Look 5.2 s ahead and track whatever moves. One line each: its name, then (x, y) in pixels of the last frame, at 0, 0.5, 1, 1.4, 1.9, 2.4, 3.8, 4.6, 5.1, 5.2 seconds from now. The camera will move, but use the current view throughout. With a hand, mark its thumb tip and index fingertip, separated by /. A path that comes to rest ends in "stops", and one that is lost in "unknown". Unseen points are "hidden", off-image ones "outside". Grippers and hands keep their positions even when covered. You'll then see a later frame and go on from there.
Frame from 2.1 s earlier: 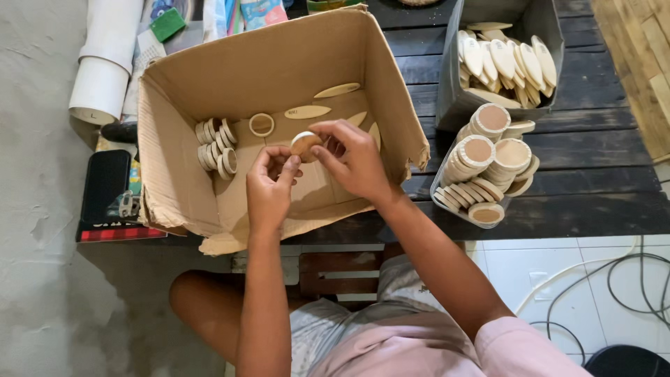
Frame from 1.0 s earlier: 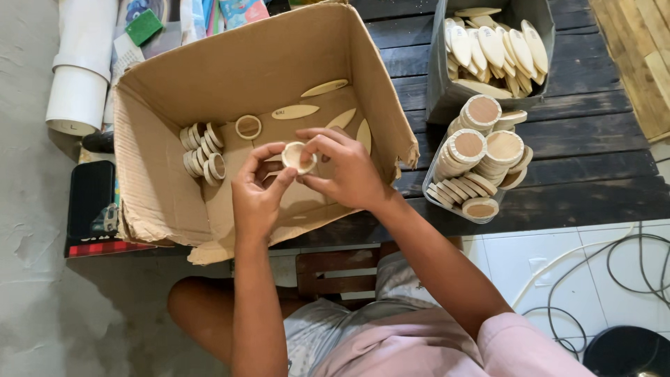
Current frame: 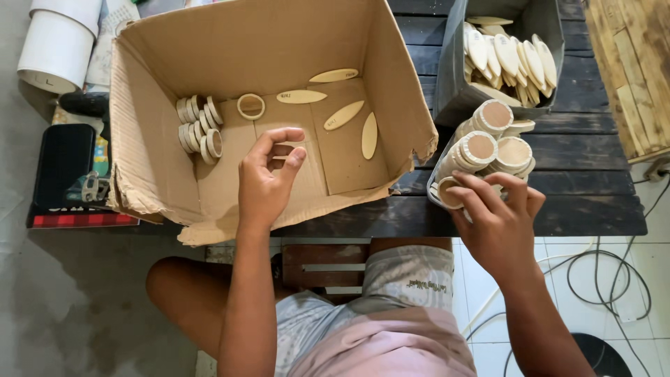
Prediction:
left hand: (302, 149)/(298, 133) (300, 149)/(298, 133) (300, 148)/(299, 134) (299, 149)/(299, 135) (297, 151)/(300, 140) (300, 150)/(298, 136) (297, 149)/(300, 139) (281, 136)/(279, 120) (208, 114)/(197, 93) (227, 125)/(226, 107)
right hand: (452, 199)/(452, 190) (449, 202)/(451, 192) (451, 201)/(450, 192) (417, 223)/(416, 215) (446, 160)/(435, 152) (442, 168)/(455, 172) (440, 166)/(443, 169) (306, 214)/(309, 207) (302, 207)/(306, 205) (302, 209)/(308, 207)

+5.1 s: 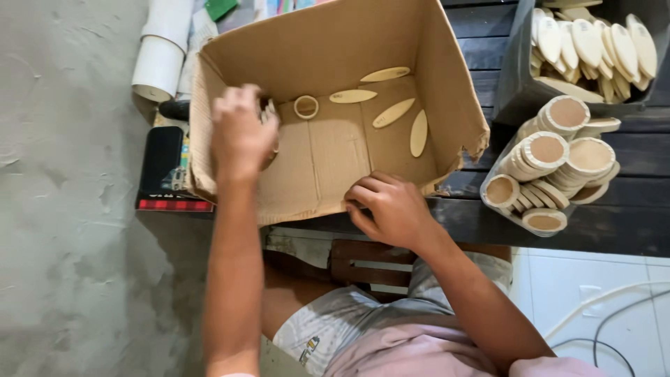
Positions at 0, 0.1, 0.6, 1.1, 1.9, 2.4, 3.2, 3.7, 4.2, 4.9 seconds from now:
round wooden disc with pale rim: (306, 107) (306, 107) hidden hidden (356, 147) (358, 151) (356, 150) (354, 147) (360, 154) (360, 157)
left hand: (268, 117)/(260, 99) (285, 127)/(285, 110) (310, 117)/(308, 105) (321, 132)/(311, 126) (345, 159)/(343, 127) (349, 164)/(344, 137) (343, 159)/(338, 147) (340, 158)/(336, 142) (363, 178)/(349, 138) (368, 178)/(355, 142)
right hand: (347, 204)/(352, 203) (347, 206)/(353, 204) (348, 209)/(355, 206) (351, 205)/(354, 202) (358, 167)/(356, 124) (367, 168)/(362, 133) (370, 162)/(369, 133) (370, 155)/(366, 137) (362, 171)/(367, 151) (363, 176)/(357, 143)

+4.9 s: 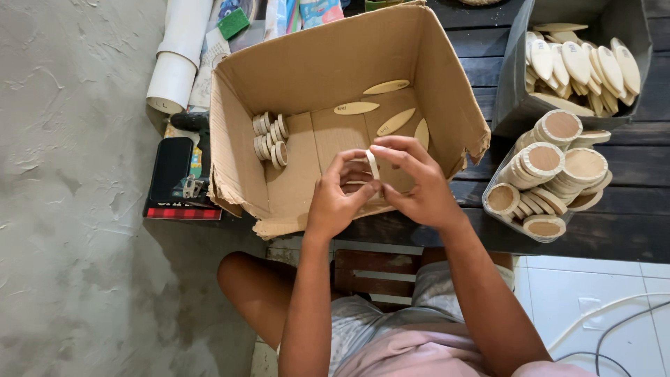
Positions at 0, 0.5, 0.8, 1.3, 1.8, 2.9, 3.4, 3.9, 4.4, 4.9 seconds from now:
left hand: (379, 185)/(366, 152) (378, 184)/(369, 153) (364, 178)/(360, 149) (363, 183)/(373, 161) (363, 184)/(373, 160) (377, 181)/(365, 147) (376, 182)/(366, 146) (360, 182)/(369, 152) (357, 170)/(354, 153) (357, 173)/(360, 152)
right hand: (376, 183)/(371, 151) (376, 181)/(378, 147) (382, 168)/(378, 150) (383, 167)/(378, 161) (380, 171)/(378, 167) (369, 183)/(378, 174) (375, 184)/(377, 148) (372, 179)/(390, 150) (377, 175)/(377, 162) (366, 183)/(376, 175)

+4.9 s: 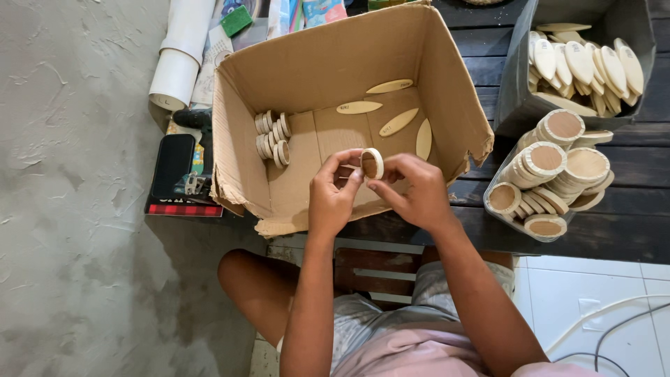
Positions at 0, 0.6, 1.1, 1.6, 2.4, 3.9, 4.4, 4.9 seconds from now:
round wooden disc with pale rim: (372, 164) (377, 162) (371, 177) (371, 165) (372, 172) (600, 162) (598, 160) (588, 160)
left hand: (359, 171)/(362, 150) (370, 179)/(367, 149) (371, 179)/(369, 168) (359, 177)/(357, 153) (364, 187)/(356, 163) (358, 178)/(358, 164) stops
right hand: (367, 181)/(378, 173) (379, 178)/(384, 152) (380, 180)/(374, 172) (380, 177)/(380, 169) (369, 190)/(376, 152) (581, 178)/(625, 159) (578, 177)/(621, 162) (624, 202)/(647, 198)

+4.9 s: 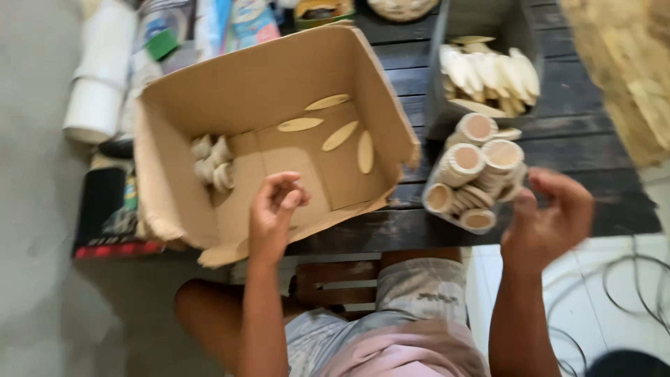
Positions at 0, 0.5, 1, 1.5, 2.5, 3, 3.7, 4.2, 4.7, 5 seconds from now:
round wooden disc with pale rim: (225, 177) (225, 177) hidden hidden (306, 176) (306, 180) (301, 167) (303, 174) stops
left hand: (296, 191)/(297, 180) (278, 175)/(274, 162) (218, 176)/(218, 164) (226, 176)/(218, 169) (299, 181)/(291, 175) (290, 177)/(291, 182) (292, 189)/(280, 153) (287, 187)/(288, 155) (295, 198)/(295, 151) (304, 196)/(296, 153)
right hand: (526, 190)/(545, 184) (295, 210)/(290, 204) (302, 198)/(297, 185) (303, 197)/(298, 186) (315, 165)/(310, 172) (312, 167)/(307, 171) (308, 184)/(296, 149) (302, 190)/(306, 189) (300, 195)/(303, 182) (299, 194)/(298, 170)

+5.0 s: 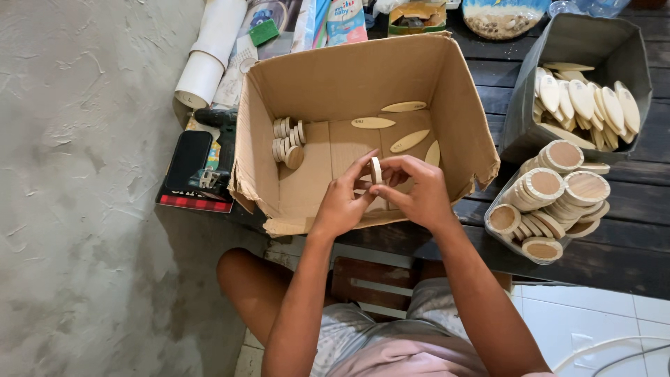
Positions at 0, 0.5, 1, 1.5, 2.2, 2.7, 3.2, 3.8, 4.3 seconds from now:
right hand: (372, 188)/(377, 165) (380, 179)/(386, 152) (380, 180)/(391, 161) (375, 186)/(386, 182) (375, 185)/(384, 154) (378, 181)/(387, 161) (380, 181)/(385, 152) (379, 185)/(384, 160) (379, 187)/(387, 167)

